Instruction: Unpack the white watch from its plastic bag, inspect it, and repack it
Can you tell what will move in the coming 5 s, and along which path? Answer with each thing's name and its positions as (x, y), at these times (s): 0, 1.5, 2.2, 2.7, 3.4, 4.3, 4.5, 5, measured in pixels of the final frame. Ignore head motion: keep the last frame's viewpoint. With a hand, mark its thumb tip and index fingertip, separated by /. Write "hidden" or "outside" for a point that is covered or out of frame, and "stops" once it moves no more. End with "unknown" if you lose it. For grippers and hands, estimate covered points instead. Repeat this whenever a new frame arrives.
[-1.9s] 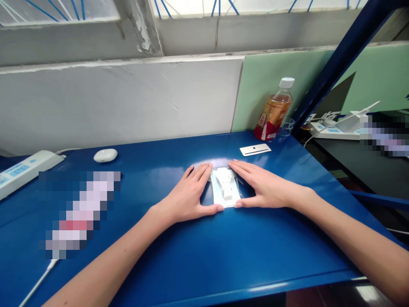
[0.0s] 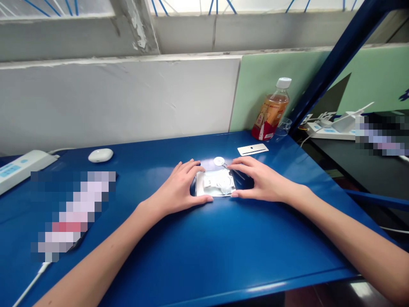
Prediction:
left hand: (213, 201)/(206, 174) (210, 202)/(203, 165) (211, 193)/(214, 171) (207, 183)/(219, 177) (215, 199)/(215, 170) (215, 197)/(215, 175) (214, 196)/(214, 174) (216, 200)/(213, 172)
right hand: (232, 195)/(226, 169) (233, 197)/(224, 164) (233, 194)/(225, 165) (243, 178)/(227, 177) (237, 171)/(228, 168) (230, 197)/(223, 168) (231, 195)/(223, 170) (232, 194)/(222, 170)

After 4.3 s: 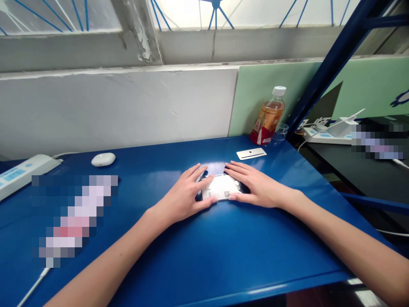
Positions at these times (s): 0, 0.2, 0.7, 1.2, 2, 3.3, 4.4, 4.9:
left hand: (214, 200)/(214, 179) (214, 199)/(214, 178) (215, 204)/(213, 176) (212, 208)/(207, 174) (209, 206)/(209, 176) (217, 202)/(218, 178) (217, 200)/(218, 178) (213, 199)/(214, 178)
right hand: (230, 200)/(223, 172) (230, 198)/(222, 173) (232, 197)/(222, 174) (231, 197)/(224, 173) (232, 203)/(225, 172) (235, 185)/(224, 174) (235, 183)/(226, 168) (243, 177)/(228, 171)

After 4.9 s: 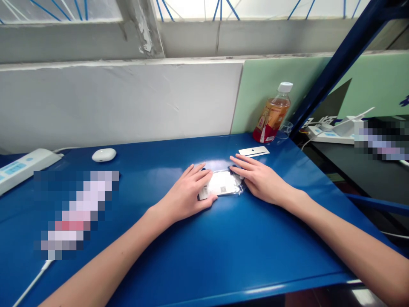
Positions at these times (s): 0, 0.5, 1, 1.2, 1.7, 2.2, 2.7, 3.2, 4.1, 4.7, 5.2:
clear plastic bag with white card insert: (221, 183) (218, 184) (219, 184) (219, 184) (217, 180) (219, 185) (221, 186) (223, 188) (223, 191) (203, 177) (203, 177)
white wristwatch: hidden hidden hidden hidden (233, 176) (240, 182) (254, 173) (264, 153) (223, 161) (221, 159) (219, 164)
left hand: (215, 196)/(216, 175) (218, 198)/(211, 170) (218, 196)/(214, 175) (219, 196)/(215, 175) (213, 191)/(211, 170) (219, 199)/(216, 176) (218, 199)/(215, 178) (220, 198)/(219, 172) (221, 197)/(214, 171) (233, 167)/(235, 184) (226, 171)/(243, 183)
right hand: (245, 175)/(230, 169) (236, 183)/(227, 172) (236, 189)/(227, 183) (232, 193)/(227, 186) (244, 178)/(235, 175) (237, 194)/(229, 183) (249, 179)/(244, 175) (258, 149)/(258, 144) (206, 141)/(205, 145) (210, 130)/(205, 135) (207, 148)/(194, 147)

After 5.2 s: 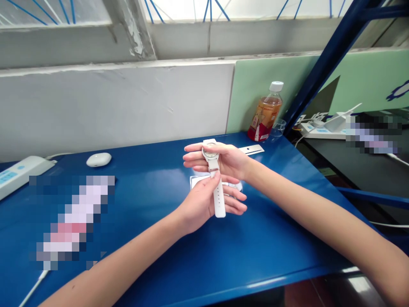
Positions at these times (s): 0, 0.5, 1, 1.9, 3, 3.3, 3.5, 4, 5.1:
right hand: (202, 149)/(188, 149) (206, 136)/(188, 153) (207, 138)/(189, 150) (216, 123)/(189, 155) (219, 123)/(188, 152) (217, 125)/(189, 154) (216, 125)/(188, 154) (217, 125)/(185, 152) (209, 136)/(194, 143)

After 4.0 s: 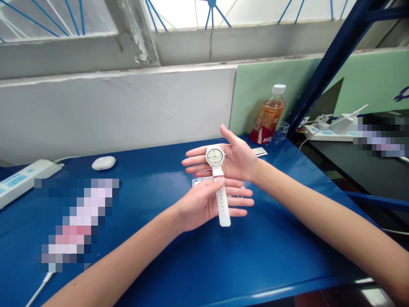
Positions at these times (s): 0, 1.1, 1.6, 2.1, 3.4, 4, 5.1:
white wristwatch: (217, 168) (219, 162) (219, 163) (219, 161) (219, 164) (219, 164) (214, 155)
left hand: (227, 178)/(244, 187) (229, 176)/(236, 181) (228, 167)/(241, 185) (231, 172)/(242, 187) (237, 189)/(249, 187) (235, 186)/(247, 187) (225, 170)/(229, 162)
right hand: (219, 128)/(188, 156) (211, 139)/(197, 147) (211, 136)/(193, 143) (207, 151)/(189, 151) (210, 138)/(188, 150) (217, 129)/(187, 150) (208, 134)/(196, 143)

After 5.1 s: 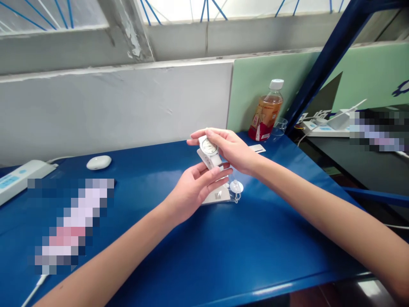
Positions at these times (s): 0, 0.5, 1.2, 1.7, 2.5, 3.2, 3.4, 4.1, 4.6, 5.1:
white wristwatch: (210, 152) (219, 168) (219, 166) (218, 166) (238, 174) (235, 181) (232, 183) (228, 183) (224, 185) (225, 185)
left hand: (221, 168)/(226, 159) (233, 178)/(239, 184) (230, 177)/(235, 181) (205, 172)/(210, 157) (220, 203)/(222, 182) (216, 198)/(219, 180) (217, 200)/(218, 179) stops
right hand: (203, 130)/(191, 140) (211, 129)/(189, 144) (216, 112)/(189, 141) (236, 169)/(227, 160) (240, 169)/(235, 168) (236, 181)/(233, 180) (238, 183)/(232, 180) (239, 186)/(228, 182) (236, 189)/(226, 190) (240, 190)/(230, 187)

